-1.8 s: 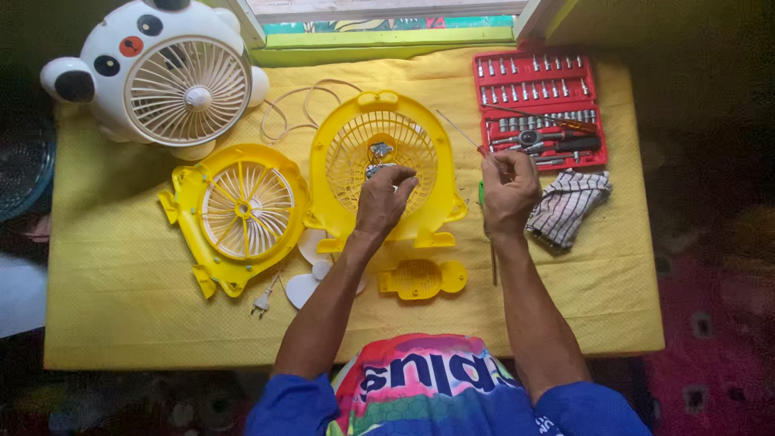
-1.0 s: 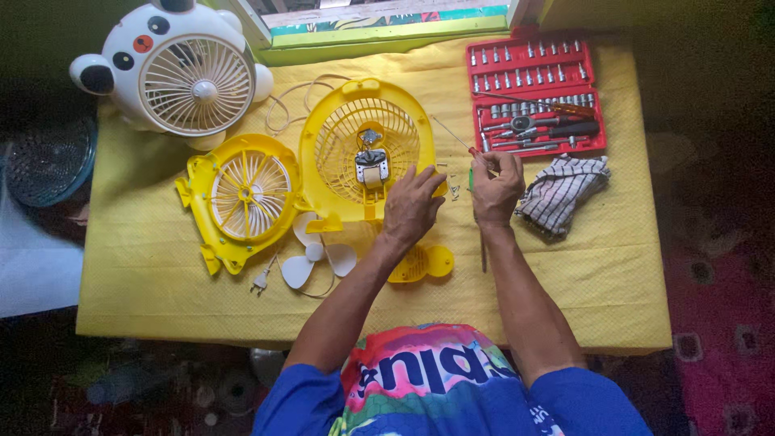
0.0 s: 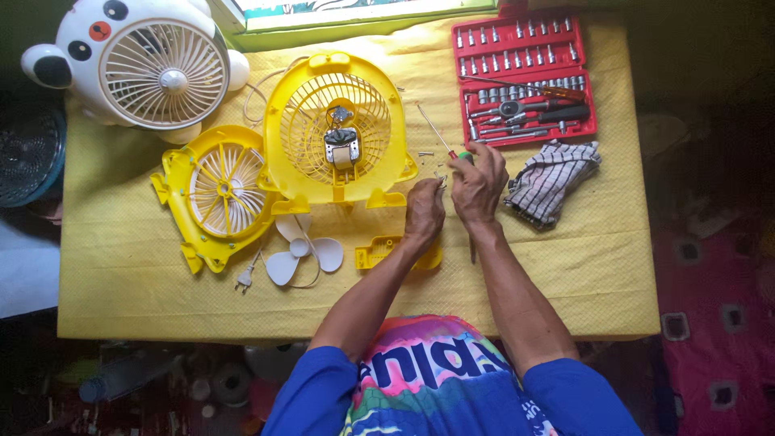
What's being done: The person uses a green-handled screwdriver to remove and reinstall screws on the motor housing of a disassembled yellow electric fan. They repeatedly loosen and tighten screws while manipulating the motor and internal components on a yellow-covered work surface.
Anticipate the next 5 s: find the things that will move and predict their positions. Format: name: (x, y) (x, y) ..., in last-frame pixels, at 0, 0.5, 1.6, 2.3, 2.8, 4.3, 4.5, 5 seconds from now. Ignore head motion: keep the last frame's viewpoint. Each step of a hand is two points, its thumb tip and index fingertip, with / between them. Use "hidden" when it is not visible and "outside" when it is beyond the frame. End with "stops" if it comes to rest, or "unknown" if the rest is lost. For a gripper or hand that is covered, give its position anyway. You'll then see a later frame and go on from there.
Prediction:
small metal fan switch: (340, 115) (340, 115) (340, 115) (337, 109) (342, 113) (333, 102) (334, 103) (330, 98)
left hand: (440, 188)/(441, 181) (446, 197)/(445, 178) (428, 222)/(432, 199) (334, 118)/(339, 102) (343, 114)/(342, 112) (341, 126)/(339, 123) stops
right hand: (455, 166)/(449, 164) (451, 176)/(448, 176) (433, 157)/(435, 153) (351, 98)/(351, 92) (349, 100)/(349, 95) (345, 99)/(340, 96) stops

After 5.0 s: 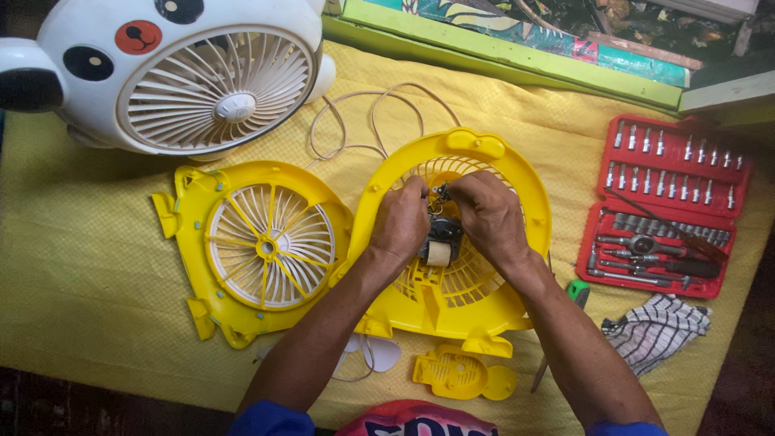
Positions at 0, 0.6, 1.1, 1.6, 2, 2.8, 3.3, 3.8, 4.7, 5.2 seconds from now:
right hand: (458, 193)/(453, 189) (445, 191)/(446, 183) (443, 193)/(446, 181) (437, 191)/(437, 184) (437, 194)/(436, 183) (436, 188)/(434, 178) (432, 195)/(427, 177) (436, 193)/(433, 179) (435, 192)/(434, 176) (436, 190)/(433, 172)

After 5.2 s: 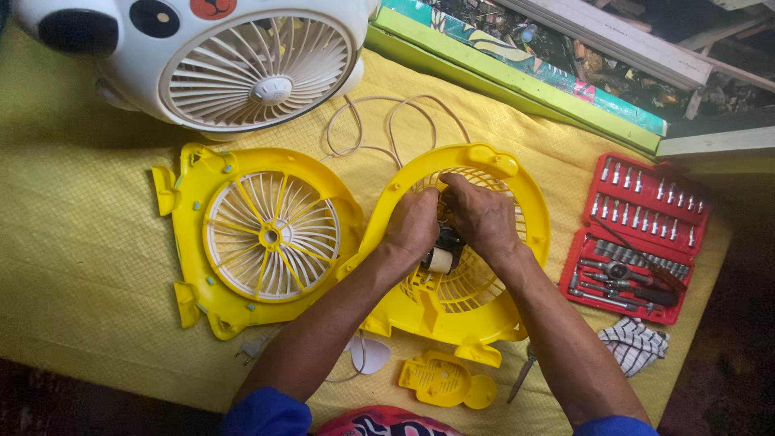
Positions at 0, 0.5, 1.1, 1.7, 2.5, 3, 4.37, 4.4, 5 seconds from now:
green-handled screwdriver: (530, 360) (530, 360) (530, 360) (530, 360) (533, 351) (632, 405) (541, 176) (541, 176) (532, 176)
left hand: (428, 210)/(433, 200) (426, 210)/(432, 202) (428, 207)/(433, 201) (461, 246)/(464, 228) (504, 352)/(507, 345) (468, 309)/(467, 292) (468, 185)/(473, 167) stops
right hand: (446, 196)/(445, 179) (449, 193)/(448, 175) (472, 192)/(471, 176) (577, 279)/(575, 268) (523, 297)/(551, 292) (621, 331)/(686, 298) (526, 183)/(588, 145) (525, 183)/(586, 144) (514, 185)/(568, 147)

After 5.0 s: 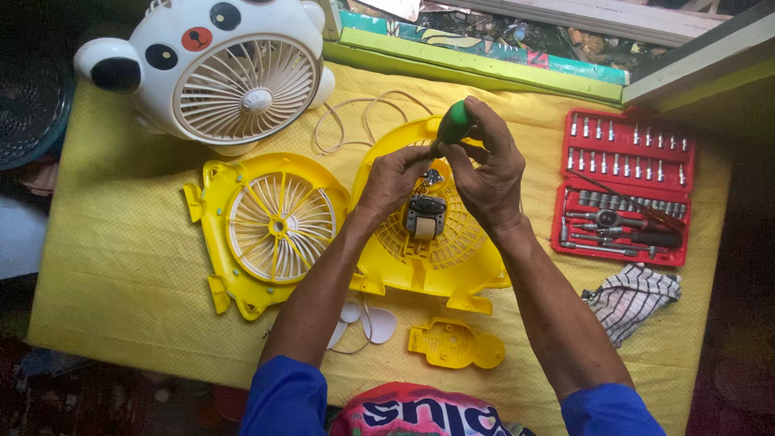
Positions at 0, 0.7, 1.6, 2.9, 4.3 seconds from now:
green-handled screwdriver: (449, 132) (446, 135) (437, 144) (433, 148) (429, 144)
right hand: (447, 146)/(468, 102) (446, 147)/(464, 106) (438, 155)/(451, 118) (430, 154)/(431, 116) (433, 164)/(427, 124)

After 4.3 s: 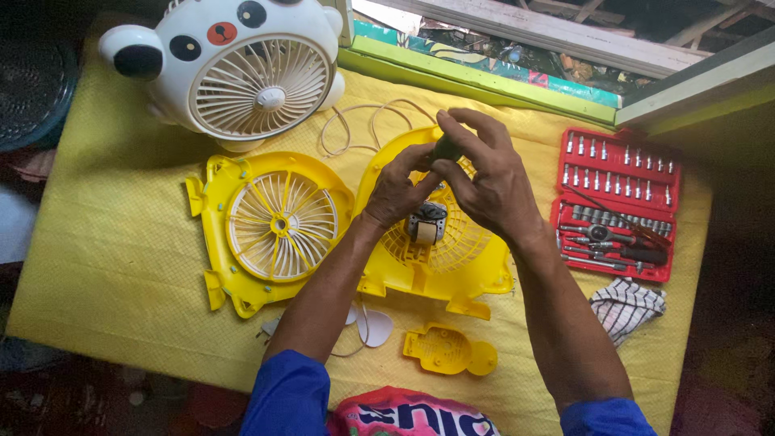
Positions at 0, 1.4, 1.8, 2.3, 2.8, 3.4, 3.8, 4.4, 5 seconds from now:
green-handled screwdriver: (446, 149) (446, 150) (449, 150) (453, 152) (447, 150) (448, 145) (489, 154) (483, 155) (482, 156)
left hand: (443, 174)/(439, 146) (444, 177)/(440, 148) (445, 176)/(440, 152) (445, 182)/(440, 158) (444, 176)/(440, 146) (446, 177)/(445, 146) (477, 186)/(479, 153) stops
right hand: (447, 168)/(446, 129) (446, 150)/(445, 125) (441, 165)/(447, 124) (438, 152)/(469, 145) (451, 150)/(448, 128) (451, 161)/(459, 126) (499, 161)/(510, 128) (493, 166)/(503, 134) (491, 167)/(500, 135)

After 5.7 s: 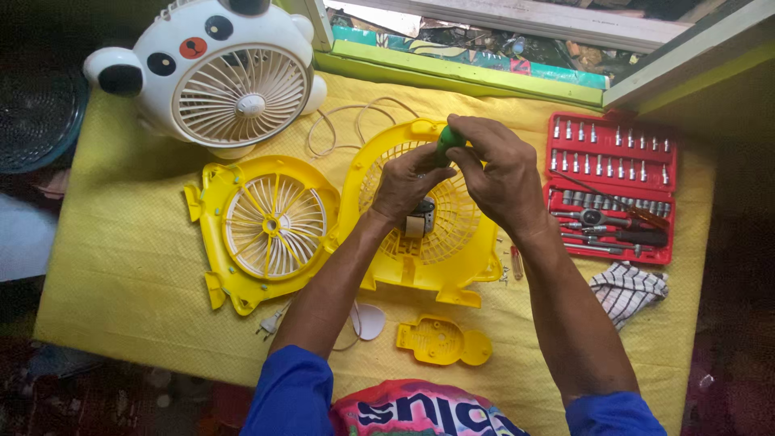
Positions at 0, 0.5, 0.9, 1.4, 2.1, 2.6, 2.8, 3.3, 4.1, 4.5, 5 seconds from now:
right hand: (454, 150)/(452, 121) (451, 151)/(451, 122) (450, 153)/(450, 123) (448, 156)/(453, 126) (449, 152)/(456, 128) (447, 157)/(453, 131) stops

